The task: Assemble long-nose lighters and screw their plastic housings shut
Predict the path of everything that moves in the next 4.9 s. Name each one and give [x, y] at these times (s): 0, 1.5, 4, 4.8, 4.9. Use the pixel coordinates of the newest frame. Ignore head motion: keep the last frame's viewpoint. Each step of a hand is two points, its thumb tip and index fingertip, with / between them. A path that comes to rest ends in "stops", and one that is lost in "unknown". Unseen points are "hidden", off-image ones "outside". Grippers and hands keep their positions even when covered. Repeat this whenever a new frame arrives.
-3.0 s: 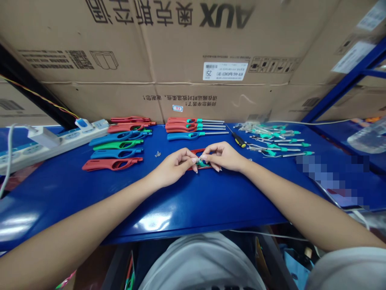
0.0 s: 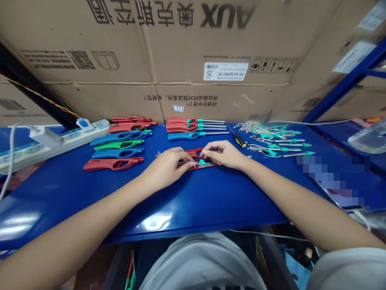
left hand: [194, 163]/[194, 165] [193, 172]/[192, 172] [189, 170]/[189, 171] stops
right hand: [201, 154]/[203, 157] [201, 154]/[202, 158] [206, 177]/[198, 176] [203, 171]/[197, 170] [203, 171]/[197, 170]

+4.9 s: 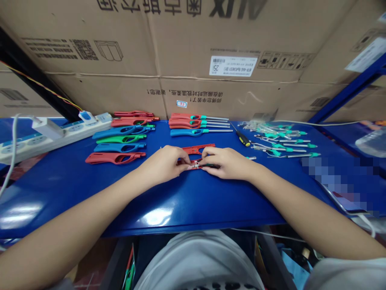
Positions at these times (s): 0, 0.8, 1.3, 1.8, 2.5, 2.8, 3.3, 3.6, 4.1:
left hand: [189, 166]/[190, 167] [186, 163]/[189, 169] [196, 167]/[202, 162] [195, 168]/[205, 168] [197, 166]/[200, 168] [197, 167]/[200, 169] [191, 164]/[190, 165] stops
right hand: [205, 169]/[199, 167] [206, 168]/[201, 166] [211, 167]/[212, 164] [214, 166]/[213, 165] [214, 165]/[209, 166] [216, 164]/[212, 166] [220, 163]/[218, 165] [217, 163]/[215, 163] [217, 150]/[215, 151]

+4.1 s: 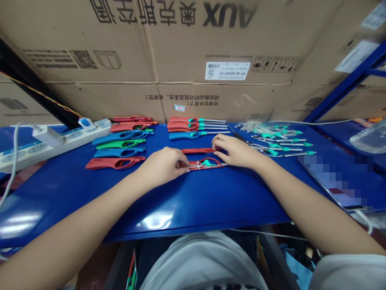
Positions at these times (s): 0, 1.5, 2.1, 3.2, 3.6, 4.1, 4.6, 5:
red lighter body: [195, 166] [197, 166] [198, 163] [194, 157] [196, 159] [196, 158] [189, 153] [189, 151]
red housing cover half: [195, 151] [198, 164] [199, 160] [195, 155] [196, 157] [196, 156] [189, 152] [189, 150]
metal nozzle assembly with teal fittings: [206, 163] [209, 163] hidden [208, 155] [210, 153] [211, 150] [213, 148] [213, 146]
left hand: [188, 169]/[190, 165] [191, 170]/[197, 163] [193, 166]/[196, 160] [196, 162]/[195, 154] [197, 165]/[196, 162] [193, 164]/[192, 162] [188, 158]/[180, 159] [191, 158]/[180, 163]
right hand: [216, 152]/[214, 152] [211, 170]/[207, 162] [209, 165]/[209, 162] [210, 154]/[211, 158] [208, 159]/[201, 159] [211, 160]/[214, 162] [217, 150]/[215, 142] [218, 147]/[218, 145]

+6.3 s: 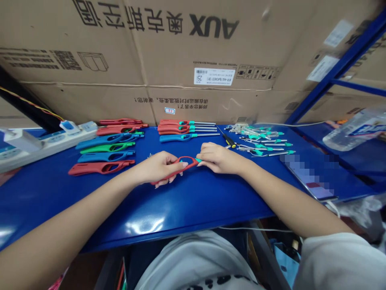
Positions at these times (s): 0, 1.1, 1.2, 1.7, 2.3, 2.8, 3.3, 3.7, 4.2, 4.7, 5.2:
red lighter body: [176, 168] [186, 166] [186, 167] [189, 166] [191, 170] [191, 171] [197, 169] [201, 168] stops
red housing cover half: [176, 168] [186, 164] [186, 165] [189, 164] [191, 169] [191, 169] [197, 167] [201, 167] stops
metal nozzle assembly with teal fittings: [198, 160] [206, 161] [211, 161] [215, 160] [224, 160] [225, 160] [222, 162] [245, 157] stops
black and yellow screwdriver: [229, 140] hidden hidden [236, 124] [179, 142] [176, 148] [202, 118] [210, 134] [208, 137] stops
small silver screw: hidden hidden hidden hidden hidden [149, 157] [171, 130] [185, 155] [184, 160] stops
left hand: [192, 164]/[178, 176] [184, 172]/[184, 161] [184, 172]/[183, 160] [172, 170]/[183, 162] [187, 175]/[189, 170] [189, 176]/[191, 169] [188, 176]/[193, 165] [190, 161]/[187, 154] [189, 162]/[188, 161] [188, 162]/[188, 164] [189, 163]/[189, 165]
right hand: [198, 164]/[198, 167] [204, 157]/[212, 155] [212, 144]/[216, 141] [230, 122]/[228, 118] [177, 138]/[177, 142] [173, 146]/[173, 147] [211, 107]/[207, 118] [214, 120]/[212, 131] [210, 122]/[208, 133] stops

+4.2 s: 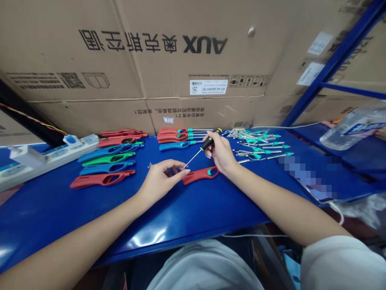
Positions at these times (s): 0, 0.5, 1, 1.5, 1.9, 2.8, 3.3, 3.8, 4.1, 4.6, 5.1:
red lighter body: [200, 175] [200, 175] [200, 175] [200, 175] [197, 175] [193, 176] [192, 176] [192, 178] stops
red housing cover half: [200, 173] [200, 173] [200, 173] [200, 173] [197, 174] [193, 175] [192, 175] [192, 177] stops
metal nozzle assembly with teal fittings: [243, 162] [243, 162] [243, 162] [243, 162] [240, 162] [239, 164] [237, 164] [236, 165] stops
black and yellow screwdriver: [205, 145] [206, 145] [206, 145] [205, 146] [196, 153] [192, 152] [197, 145] [194, 149] [193, 153] [191, 162] [187, 152]
small silver screw: [183, 168] [185, 167] [185, 169] [187, 174] [192, 180] [192, 179] hidden hidden hidden hidden hidden
left hand: [189, 170]/[187, 168] [188, 170]/[188, 172] [189, 171]/[189, 172] [190, 177]/[190, 179] [195, 186]/[195, 188] [196, 183]/[194, 185] [192, 184]/[192, 170] [191, 184]/[193, 176] [192, 185]/[193, 177] stops
right hand: [207, 130]/[206, 140] [207, 129]/[206, 140] [206, 129]/[205, 141] [194, 142]/[198, 136] [194, 162]/[186, 137] [190, 164]/[186, 134] [191, 158]/[195, 129] [189, 160]/[192, 132] [189, 166]/[190, 137] [189, 171]/[189, 146] [188, 166]/[181, 137]

